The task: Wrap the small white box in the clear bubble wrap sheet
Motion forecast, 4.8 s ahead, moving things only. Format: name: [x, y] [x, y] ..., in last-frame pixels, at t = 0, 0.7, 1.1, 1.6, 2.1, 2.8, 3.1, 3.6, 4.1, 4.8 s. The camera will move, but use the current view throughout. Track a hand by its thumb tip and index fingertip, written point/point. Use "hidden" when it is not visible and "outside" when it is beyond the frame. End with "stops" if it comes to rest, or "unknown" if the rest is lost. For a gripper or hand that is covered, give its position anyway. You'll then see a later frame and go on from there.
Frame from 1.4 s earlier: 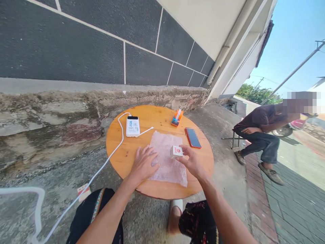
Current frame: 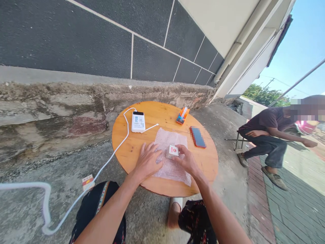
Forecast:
small white box with red print: [173, 152] [173, 152] [173, 152] [173, 152] [173, 152] [172, 157] [172, 157] [171, 158] [169, 158] [167, 156]
clear bubble wrap sheet: [172, 157] [172, 157] [171, 147] [173, 146] [172, 147] [173, 151] stops
left hand: [162, 161]/[164, 153] [168, 164]/[170, 152] [164, 160]/[166, 150] [172, 150]/[173, 151] [171, 150]/[171, 151] [170, 153]/[169, 156] [171, 154]/[169, 156] [170, 154]/[168, 156] [169, 152]/[162, 156] [162, 160]/[156, 160]
right hand: [174, 157]/[175, 148] [180, 174]/[176, 174] [184, 156]/[182, 158] [184, 149]/[183, 151] [183, 147]/[183, 152] [182, 154]/[183, 158] [182, 153]/[185, 158] [179, 163]/[174, 159] [177, 160]/[174, 160] [178, 161]/[176, 163]

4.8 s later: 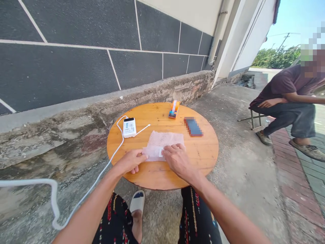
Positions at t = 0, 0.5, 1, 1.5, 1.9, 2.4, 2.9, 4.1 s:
left hand: [150, 158]/[147, 158] [154, 156]/[152, 154] [157, 150]/[152, 150] [160, 151]/[155, 153] [159, 153]/[159, 152] [160, 152]/[160, 152] [161, 147]/[160, 147] [157, 158]/[166, 154]
right hand: [166, 154]/[166, 157] [166, 155]/[166, 157] [166, 156]/[166, 158] [166, 156]/[166, 158] [166, 155]/[167, 157] [166, 155]/[167, 157] [166, 155]/[166, 157] [167, 155]/[166, 150]

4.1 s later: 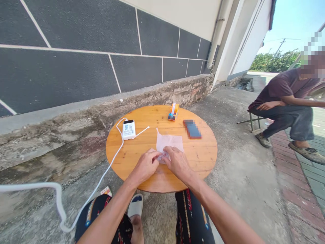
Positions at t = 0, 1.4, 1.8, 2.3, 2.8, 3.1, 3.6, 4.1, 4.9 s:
left hand: [156, 160]/[165, 156] [158, 160]/[167, 160] [162, 160]/[168, 162] [165, 160]/[167, 164] [167, 160]/[169, 163] [161, 159]/[169, 154] [158, 160]/[166, 156] [159, 158]/[166, 160] [160, 156]/[163, 157]
right hand: [165, 157]/[164, 152] [185, 158]/[187, 158] [178, 157]/[180, 159] [177, 157]/[180, 160] [175, 153]/[179, 156] [173, 149]/[175, 154] [167, 149]/[170, 153] [164, 150]/[165, 155] [164, 158]/[157, 143]

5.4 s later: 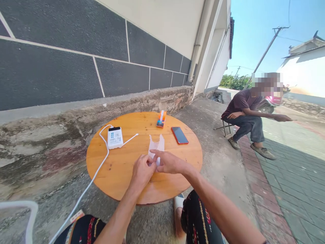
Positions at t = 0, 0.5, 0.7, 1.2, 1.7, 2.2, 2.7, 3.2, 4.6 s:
clear bubble wrap sheet: [156, 148] [160, 153] [160, 154] [160, 153] [160, 153] [159, 152] [159, 153] [156, 153] [156, 153]
left hand: [153, 162]/[153, 165] [155, 163]/[157, 164] [155, 164]/[158, 164] [155, 163]/[157, 165] [155, 163]/[157, 163] [155, 163]/[162, 151] [155, 163]/[162, 157] [155, 164]/[161, 159] [153, 163]/[161, 155]
right hand: [159, 169]/[150, 153] [166, 162]/[162, 159] [166, 161]/[162, 156] [167, 160]/[162, 156] [167, 153]/[159, 150] [165, 154]/[157, 152] [167, 141]/[159, 142] unknown

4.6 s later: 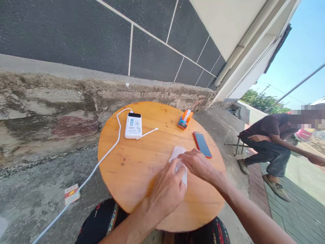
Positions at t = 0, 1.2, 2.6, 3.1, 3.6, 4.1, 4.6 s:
clear bubble wrap sheet: [179, 163] [182, 167] [184, 174] [182, 173] [183, 174] [182, 173] [181, 170]
left hand: [178, 179]/[187, 170] [185, 185]/[188, 177] [173, 178]/[180, 167] [169, 173]/[178, 168] [175, 174]/[184, 175] [172, 174]/[178, 179] [169, 174]/[179, 170]
right hand: [184, 159]/[179, 161] [193, 176]/[185, 171] [191, 195]/[182, 181] [191, 194]/[181, 181] [191, 194]/[182, 180] [190, 190]/[181, 177] [187, 175]/[181, 176]

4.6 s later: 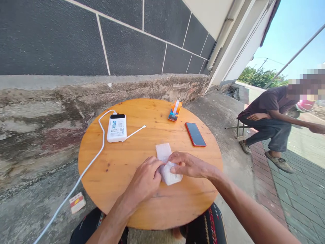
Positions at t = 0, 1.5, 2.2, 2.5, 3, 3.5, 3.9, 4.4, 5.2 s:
small white box with red print: hidden [171, 171] [168, 168] [169, 168] [169, 176] stops
clear bubble wrap sheet: [169, 165] [171, 170] [168, 167] [168, 167] [170, 175] stops
left hand: [157, 172]/[167, 166] [155, 177]/[166, 160] [166, 174]/[167, 163] [165, 174]/[166, 161] [163, 182]/[165, 170] [164, 183]/[165, 172] stops
right hand: [171, 171]/[168, 172] [171, 174]/[168, 165] [171, 170]/[168, 155] [177, 177]/[174, 155] [179, 193]/[179, 163] [183, 177]/[179, 161] [172, 152]/[169, 152] [167, 157]/[168, 159] [168, 155]/[166, 151]

